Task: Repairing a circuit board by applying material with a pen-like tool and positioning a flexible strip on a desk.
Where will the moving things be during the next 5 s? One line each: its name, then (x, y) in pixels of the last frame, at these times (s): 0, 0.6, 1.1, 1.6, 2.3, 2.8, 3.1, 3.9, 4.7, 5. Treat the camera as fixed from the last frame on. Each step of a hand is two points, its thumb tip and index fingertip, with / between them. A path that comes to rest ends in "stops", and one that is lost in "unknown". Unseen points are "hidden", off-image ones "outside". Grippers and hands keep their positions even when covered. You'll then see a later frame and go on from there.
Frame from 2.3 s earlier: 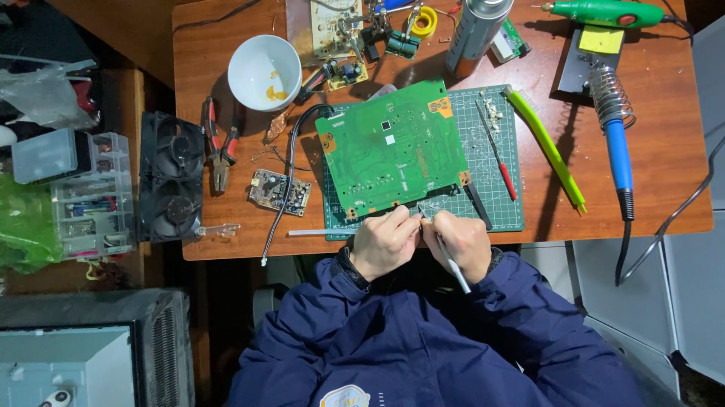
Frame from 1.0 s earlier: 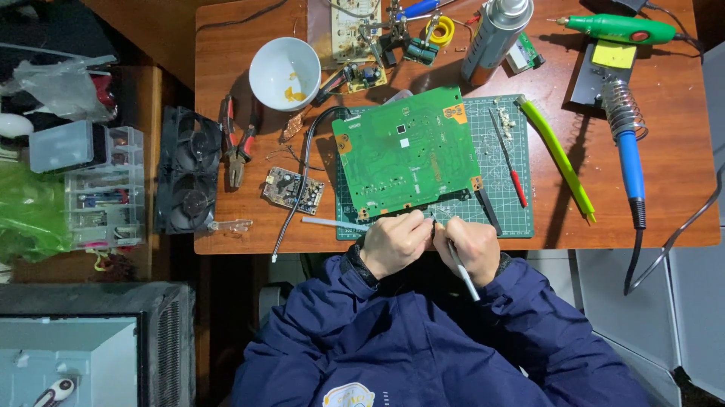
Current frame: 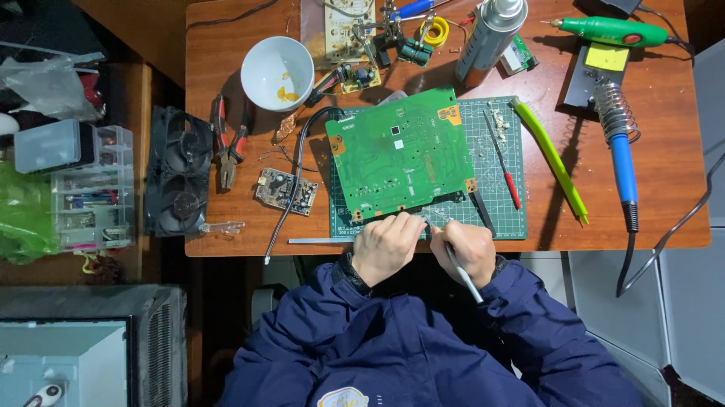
silver pen-like craft knife: (461, 271) (458, 270) (453, 271) (457, 268) (463, 270) (458, 272) (459, 272) (465, 275) (477, 269) (478, 271)
left hand: (422, 226)/(416, 227) (417, 228)/(417, 229) (417, 230)/(417, 230) (416, 230)/(411, 236) (416, 226)/(417, 224) (412, 228)/(433, 215) (406, 230)/(437, 215) (406, 229)/(438, 214) (415, 229)/(433, 213) (420, 229)/(424, 217)
right hand: (437, 228)/(449, 249) (434, 226)/(446, 245) (433, 229)/(444, 247) (436, 229)/(447, 248) (440, 230)/(446, 240) (440, 233)/(445, 244) (438, 234)/(444, 244) (441, 235)/(448, 247) (455, 225)/(461, 240) (453, 225)/(460, 238)

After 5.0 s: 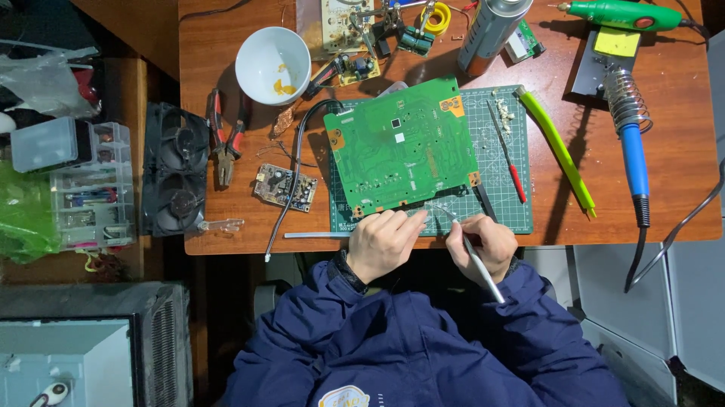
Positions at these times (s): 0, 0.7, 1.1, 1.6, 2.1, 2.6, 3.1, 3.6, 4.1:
silver pen-like craft knife: (481, 267) (473, 263) (486, 264) (488, 265) (475, 266) (470, 270) (468, 274) stops
left hand: (423, 225)/(426, 212) (418, 223)/(422, 218) (420, 220)/(421, 216) (418, 220)/(418, 213) (421, 223)/(419, 215) (423, 225)/(419, 217) (422, 225)/(417, 220) (422, 226)/(419, 224) (420, 227)/(417, 231)
right hand: (456, 220)/(463, 234) (447, 222)/(448, 224) (454, 218)/(459, 230) (446, 220)/(455, 234) (442, 222)/(455, 245) (440, 226)/(453, 248) stops

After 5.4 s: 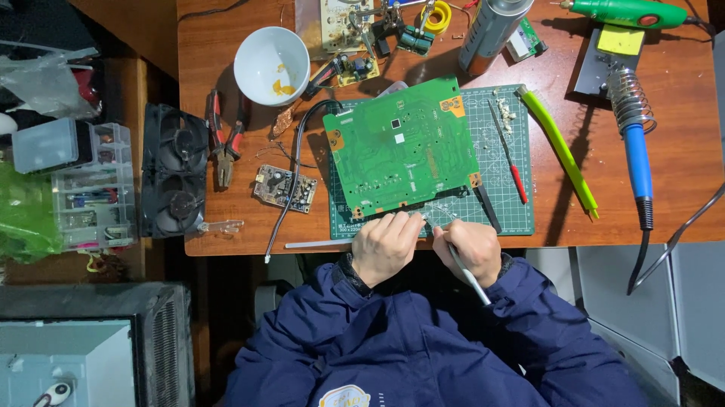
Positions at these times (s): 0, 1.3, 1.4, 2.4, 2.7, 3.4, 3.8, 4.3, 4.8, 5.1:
silver pen-like craft knife: (468, 275) (468, 269) (468, 270) (485, 265) (482, 268) (474, 275) (471, 274) (468, 274) (463, 274) (462, 271)
right hand: (439, 226)/(450, 249) (441, 225)/(454, 248) (441, 225)/(454, 248) (445, 220)/(455, 232) (447, 224)/(456, 241) (442, 232)/(454, 252) stops

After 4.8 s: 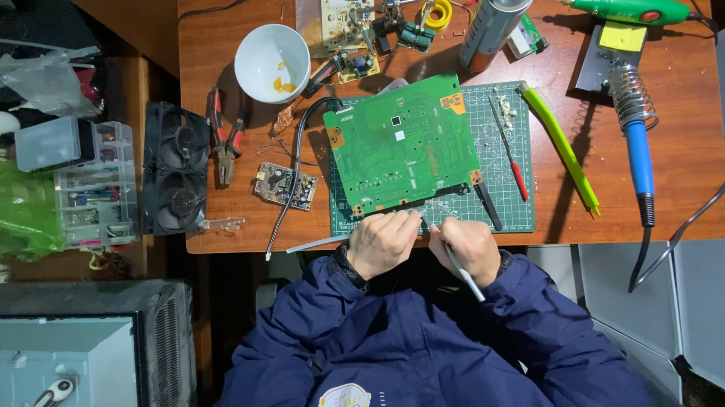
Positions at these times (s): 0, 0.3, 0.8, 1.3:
left hand: (419, 224)/(416, 217) (417, 225)/(417, 218) (415, 224)/(414, 225) (419, 222)/(409, 231)

